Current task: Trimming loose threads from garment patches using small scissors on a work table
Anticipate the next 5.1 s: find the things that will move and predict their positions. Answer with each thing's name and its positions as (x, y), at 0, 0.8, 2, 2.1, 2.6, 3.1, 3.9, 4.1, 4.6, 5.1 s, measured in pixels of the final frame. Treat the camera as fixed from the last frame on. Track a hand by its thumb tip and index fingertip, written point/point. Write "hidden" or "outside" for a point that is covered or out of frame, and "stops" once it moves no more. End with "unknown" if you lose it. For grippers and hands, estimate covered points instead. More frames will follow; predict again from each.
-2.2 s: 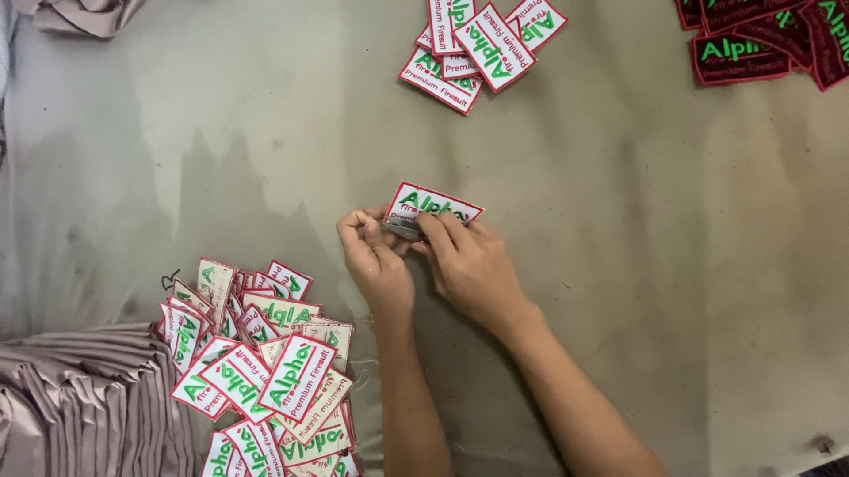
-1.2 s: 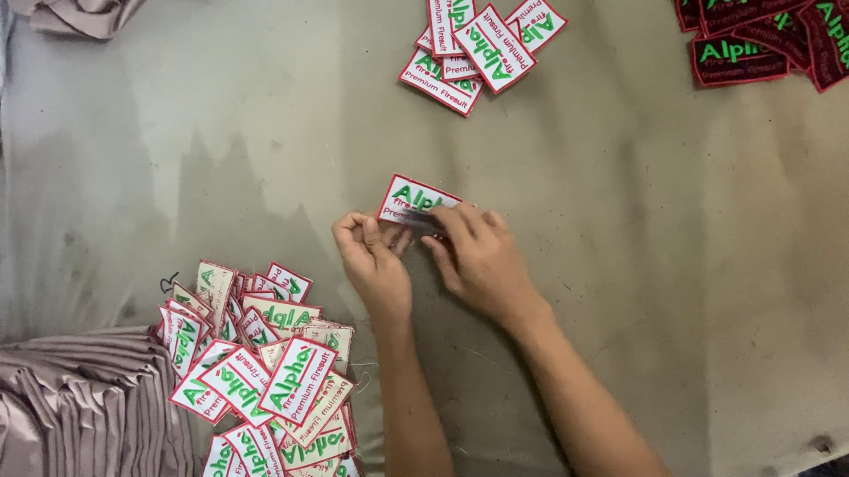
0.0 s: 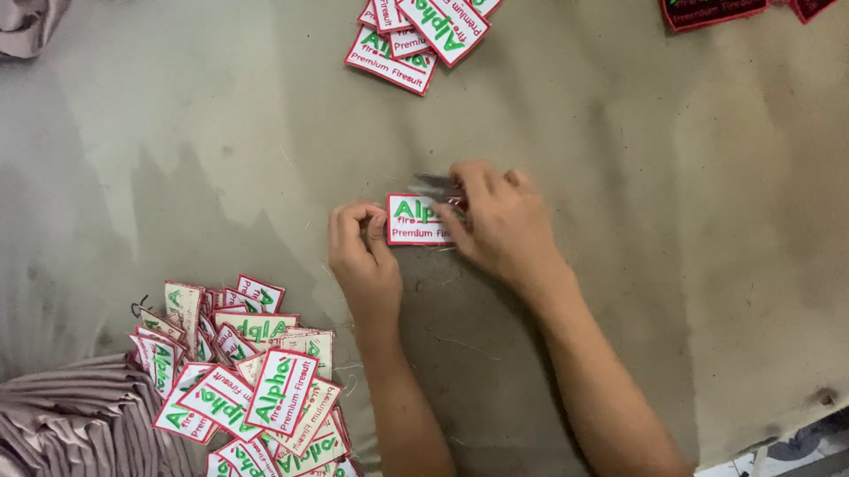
white Alpha patch with red border: (428, 220) (425, 225) (430, 217) (429, 218) (420, 214) (430, 218) (415, 194) (413, 197) (416, 204) (407, 210)
small metal thread snips: (451, 191) (426, 224) (426, 213) (428, 213) (479, 182) (493, 190) (437, 198) (435, 200) (425, 205) (425, 211)
left hand: (370, 210)/(380, 215) (369, 212)/(380, 218) (384, 215)/(366, 204) (387, 215)/(371, 208) (367, 210)/(359, 210) (335, 216)/(354, 200) (389, 206)/(392, 202) (386, 210)/(394, 211) (383, 212)/(397, 211) (373, 213)/(392, 214)
right hand: (441, 207)/(450, 178) (423, 233)/(433, 223) (421, 221)/(430, 212) (421, 217)/(431, 212) (440, 198)/(463, 174) (463, 196)/(469, 199) (431, 209)/(436, 191) (428, 212)/(434, 196) (421, 213)/(426, 202) (420, 220)/(426, 205)

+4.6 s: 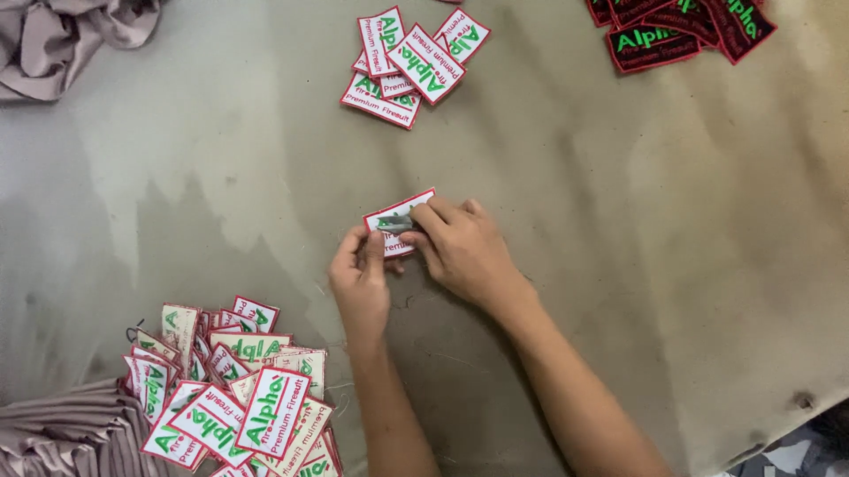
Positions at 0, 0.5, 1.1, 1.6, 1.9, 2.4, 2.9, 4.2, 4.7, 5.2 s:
right hand: (409, 231)/(414, 222) (408, 238)/(414, 225) (411, 238)/(419, 238) (412, 231)/(420, 220) (412, 233)/(420, 220) (415, 237)/(419, 217) (411, 238)/(415, 220) (410, 245)/(418, 236) (404, 247)/(416, 243) (414, 242)/(422, 234)

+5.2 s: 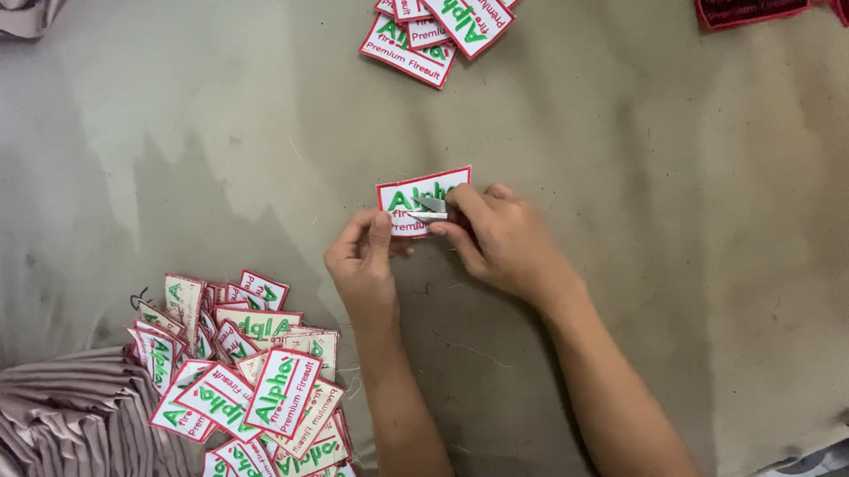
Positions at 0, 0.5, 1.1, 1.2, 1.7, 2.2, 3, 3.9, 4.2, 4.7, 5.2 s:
white Alpha patch with red border: (424, 203) (425, 188) (431, 190) (428, 188) (427, 187) (428, 187) (441, 189) (444, 193) (440, 194) (432, 187) (421, 192)
small metal thread snips: (447, 212) (443, 212) (449, 206) (451, 207) (440, 211) (441, 210) (445, 207) (455, 207) (448, 216) (456, 202) (491, 199)
left hand: (379, 211)/(399, 215) (380, 211)/(399, 202) (388, 208)/(404, 204) (385, 210)/(400, 203) (385, 212)/(399, 204) (385, 211)/(401, 206) (405, 218)/(414, 203) (408, 219)/(418, 212) (408, 221)/(414, 218) (388, 216)/(395, 212) (429, 226)/(391, 199)
right hand: (439, 224)/(448, 215) (430, 219)/(441, 206) (436, 220)/(446, 204) (436, 220)/(448, 204) (427, 223)/(440, 209) (432, 216)/(443, 215) (429, 217)/(444, 204) (444, 220)/(456, 210) (434, 227)/(448, 215) (448, 213)/(454, 213) (460, 200)/(470, 205)

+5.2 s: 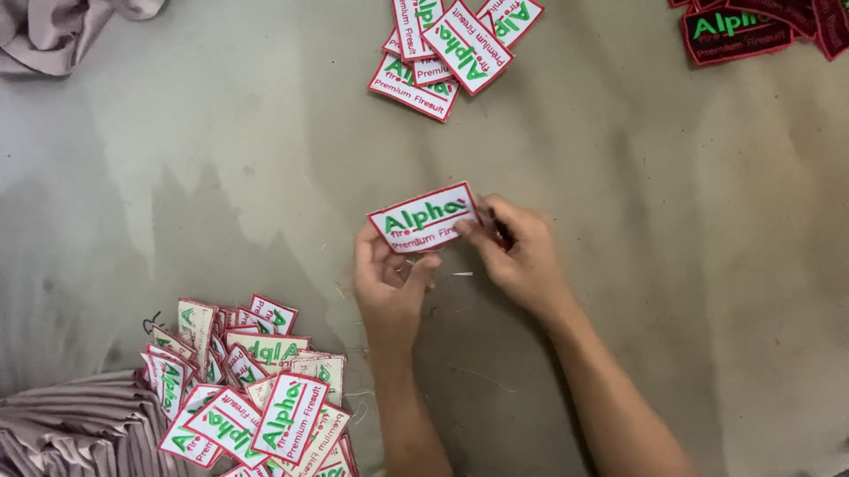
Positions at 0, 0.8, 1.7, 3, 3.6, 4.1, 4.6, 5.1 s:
white Alpha patch with red border: (426, 219) (394, 201) (400, 203) (391, 204) (404, 203) (396, 205) (404, 204) (410, 209)
small metal thread snips: (494, 225) (434, 233) (438, 235) (441, 235) (442, 238) (436, 242) (442, 234) (440, 234)
left hand: (434, 252)/(397, 225) (395, 237)/(380, 219) (401, 238)/(405, 230) (390, 239)/(393, 232) (403, 239)/(407, 235) (393, 237)/(397, 233) (394, 237)/(402, 236) (391, 237)/(402, 242)
right hand: (464, 226)/(473, 231) (426, 248)/(435, 223) (426, 245)/(438, 223) (430, 242)/(442, 231) (427, 245)/(437, 236) (423, 252)/(435, 236) (427, 247)/(440, 237) (434, 246)/(440, 234)

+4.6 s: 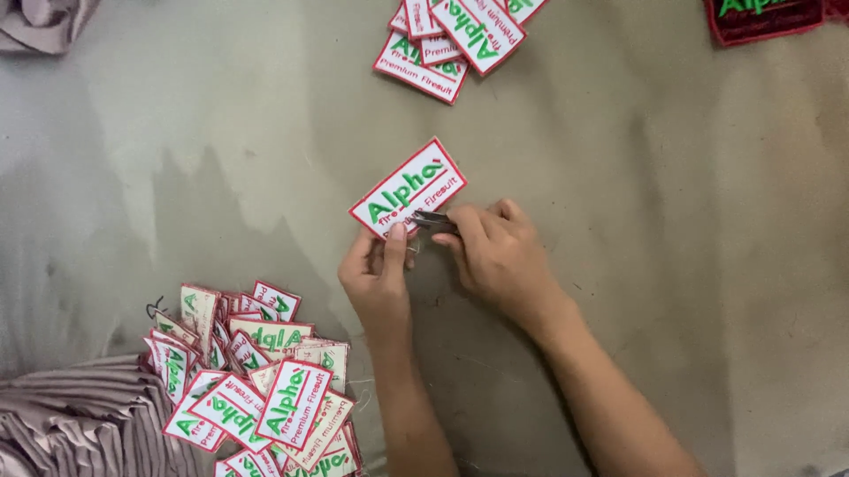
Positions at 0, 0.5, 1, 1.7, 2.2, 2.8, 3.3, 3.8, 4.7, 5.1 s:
white Alpha patch with red border: (409, 191) (415, 196) (425, 198) (417, 196) (416, 192) (408, 190) (414, 193) (401, 189) (454, 190) (423, 214)
small metal thread snips: (447, 223) (445, 223) (447, 224) (460, 216) (442, 231) (445, 229) (439, 233) (439, 238) (538, 204) (497, 221)
left hand: (398, 224)/(407, 224) (395, 225)/(407, 230) (401, 226)/(415, 227) (395, 224)/(411, 222) (396, 227)/(408, 227) (393, 230)/(403, 229) (396, 230)/(401, 227) (382, 225)/(393, 225) (470, 251)/(432, 207) (421, 237)/(428, 237)
right hand: (432, 235)/(446, 225) (439, 234)/(445, 222) (438, 233)/(445, 223) (457, 223)/(458, 217) (432, 242)/(441, 229) (431, 240)/(443, 229) (434, 239)/(447, 239) (432, 245)/(445, 235) (488, 185)/(484, 198) (456, 221)/(462, 219)

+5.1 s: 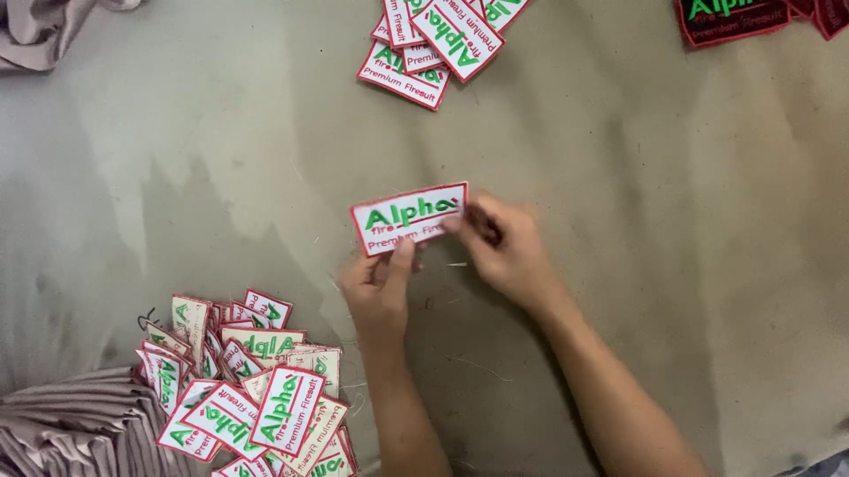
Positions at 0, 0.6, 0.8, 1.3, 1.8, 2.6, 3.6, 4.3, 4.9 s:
white Alpha patch with red border: (410, 219) (383, 217) (391, 214) (414, 212) (412, 210) (416, 204) (383, 203) (390, 211) (399, 203)
small metal thread snips: (483, 223) (441, 225) (442, 240) (430, 236) (425, 237) (431, 234) (434, 228) (427, 229) (439, 228)
left hand: (409, 241)/(416, 241) (365, 243)/(391, 226) (375, 229)/(376, 216) (375, 238)/(387, 227) (380, 233)/(397, 219) (385, 236)/(396, 228) (365, 243)/(361, 223) (392, 247)/(380, 226) (395, 240)/(385, 226)
right hand: (443, 224)/(449, 222) (424, 237)/(440, 217) (425, 254)/(442, 231) (422, 249)/(430, 229) (421, 246)/(426, 231) (429, 240)/(431, 236) (422, 237)/(428, 219) (423, 241)/(426, 230) (424, 237)/(434, 232)

